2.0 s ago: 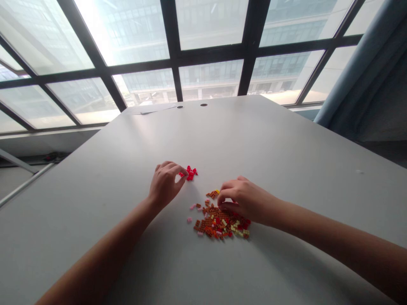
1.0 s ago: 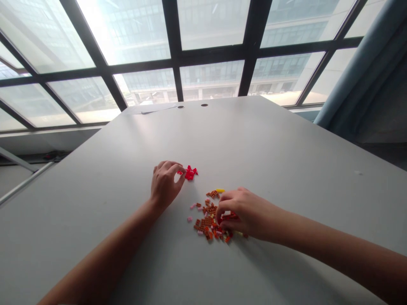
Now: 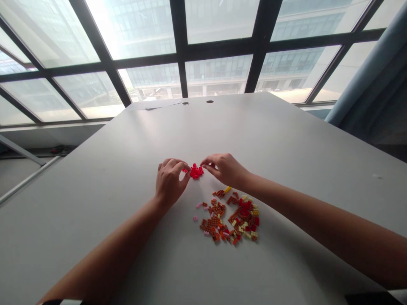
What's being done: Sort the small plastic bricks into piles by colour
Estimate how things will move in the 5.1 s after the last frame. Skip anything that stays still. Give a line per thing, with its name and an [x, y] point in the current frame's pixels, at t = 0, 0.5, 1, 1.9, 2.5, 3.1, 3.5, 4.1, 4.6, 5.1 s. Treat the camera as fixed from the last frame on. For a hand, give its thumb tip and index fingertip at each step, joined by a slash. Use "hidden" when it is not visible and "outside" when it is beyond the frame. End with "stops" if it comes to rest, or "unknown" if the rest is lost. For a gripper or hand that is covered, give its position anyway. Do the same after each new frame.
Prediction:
small red brick: hidden [225, 231] [211, 183] hidden hidden hidden hidden hidden hidden hidden
small red brick: hidden hidden hidden [234, 219] [202, 169] hidden hidden hidden hidden hidden
left hand: [188, 171]/[189, 172] [190, 171]/[191, 173] [188, 170]/[189, 172] [190, 168]/[191, 168] [190, 168]/[191, 168] [190, 171]/[191, 168] [218, 194]/[221, 189] [232, 209]/[238, 209] [232, 207]/[242, 204] [229, 207]/[238, 202]
right hand: [203, 167]/[199, 167] [227, 233]/[228, 238] [213, 185]/[209, 186] [236, 219]/[234, 224] [202, 169]/[200, 171] [245, 207]/[239, 209] [253, 202]/[240, 197] [257, 204]/[252, 206] [250, 198]/[242, 199] [250, 199]/[245, 201]

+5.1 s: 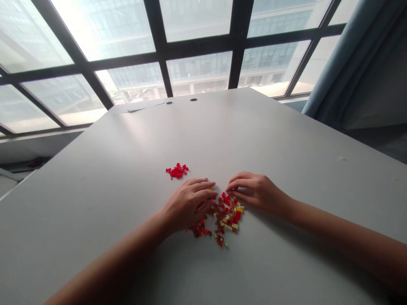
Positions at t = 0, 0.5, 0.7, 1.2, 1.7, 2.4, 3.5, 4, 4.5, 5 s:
bunch of red bricks: hidden [226, 200] [226, 200] [224, 198] [224, 194] [223, 192] [222, 190] [223, 190] [213, 188] [203, 173]
left hand: [212, 202]/[221, 196] [218, 207]/[218, 203] [219, 207]/[221, 205] [218, 210]/[221, 207] [218, 209]/[219, 208] [215, 201]/[215, 198] [215, 203]/[219, 197] [217, 213]/[216, 210] [193, 182]/[193, 188] [181, 173]/[181, 180]
right hand: [231, 192]/[227, 194] [235, 193]/[233, 197] [238, 201]/[236, 205] [226, 196]/[219, 195] [223, 193]/[217, 194] [221, 198]/[217, 190] [223, 192]/[217, 189] [223, 197]/[216, 188] [211, 194]/[206, 191] [197, 178]/[195, 178]

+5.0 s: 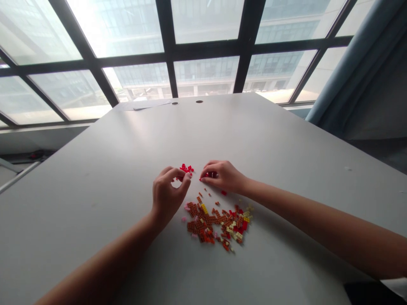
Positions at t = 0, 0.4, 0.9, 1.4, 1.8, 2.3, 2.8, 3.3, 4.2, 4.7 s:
small red brick: [224, 193] [224, 193] [201, 174] hidden hidden hidden hidden hidden hidden hidden
left hand: [187, 174]/[187, 181] [184, 174]/[184, 181] [186, 175]/[185, 183] [212, 201]/[215, 198] [189, 176]/[191, 179] [206, 190]/[208, 192] [225, 210]/[231, 212] [226, 213]/[229, 213] [226, 208]/[232, 210] [181, 167]/[184, 164]
right hand: [202, 180]/[199, 180] [210, 182]/[208, 180] [202, 174]/[198, 172] [239, 212]/[238, 215] [210, 178]/[209, 180] [225, 179]/[218, 180] [236, 184]/[228, 183] stops

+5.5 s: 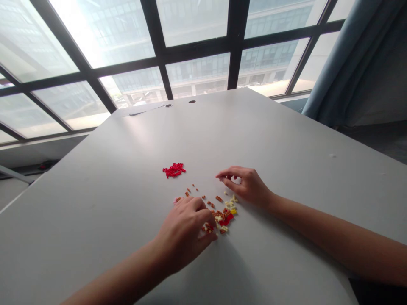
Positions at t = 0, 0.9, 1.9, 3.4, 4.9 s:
left hand: [213, 234]/[215, 229] [170, 167]/[171, 167] [185, 176]/[188, 175] [232, 223]/[231, 219] [187, 176]/[186, 175]

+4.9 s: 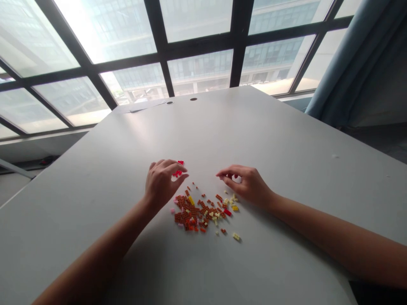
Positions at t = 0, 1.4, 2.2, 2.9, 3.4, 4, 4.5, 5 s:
long red brick: [228, 213] [223, 202] [226, 202] [184, 167] hidden hidden hidden hidden
left hand: [187, 175]/[186, 174] [173, 167]/[172, 169] [167, 177]/[167, 180] [167, 177]/[167, 173] [170, 179]/[168, 165] stops
right hand: [223, 178]/[217, 177] [223, 201]/[222, 203] [224, 202]/[224, 201] [182, 167]/[181, 163] [179, 172]/[179, 160] [184, 164]/[180, 163] [228, 195]/[225, 193] [226, 195]/[223, 192]

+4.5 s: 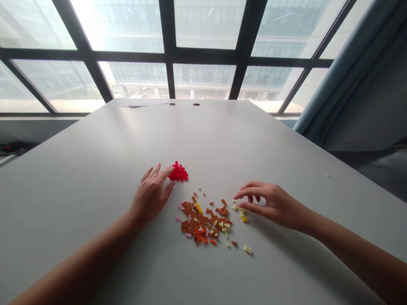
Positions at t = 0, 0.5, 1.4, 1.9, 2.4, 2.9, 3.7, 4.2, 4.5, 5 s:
long yellow brick: [199, 208] [199, 208] [199, 208] [199, 208] [199, 208] [199, 208] [199, 206] [200, 199] [233, 164] [236, 163]
bunch of pale yellow bricks: [237, 208] [237, 208] [233, 201] [213, 168] [209, 167] stops
small pale yellow brick: hidden hidden hidden [245, 211] [244, 209] [215, 166] hidden hidden hidden hidden
right hand: [239, 205]/[234, 202] [237, 205]/[231, 201] [232, 204]/[228, 203] [210, 170]/[208, 171] [244, 213]/[240, 209] [216, 168]/[216, 164] [199, 211]/[195, 207] [209, 199]/[200, 194] [236, 162]/[237, 159] [241, 216]/[240, 215]

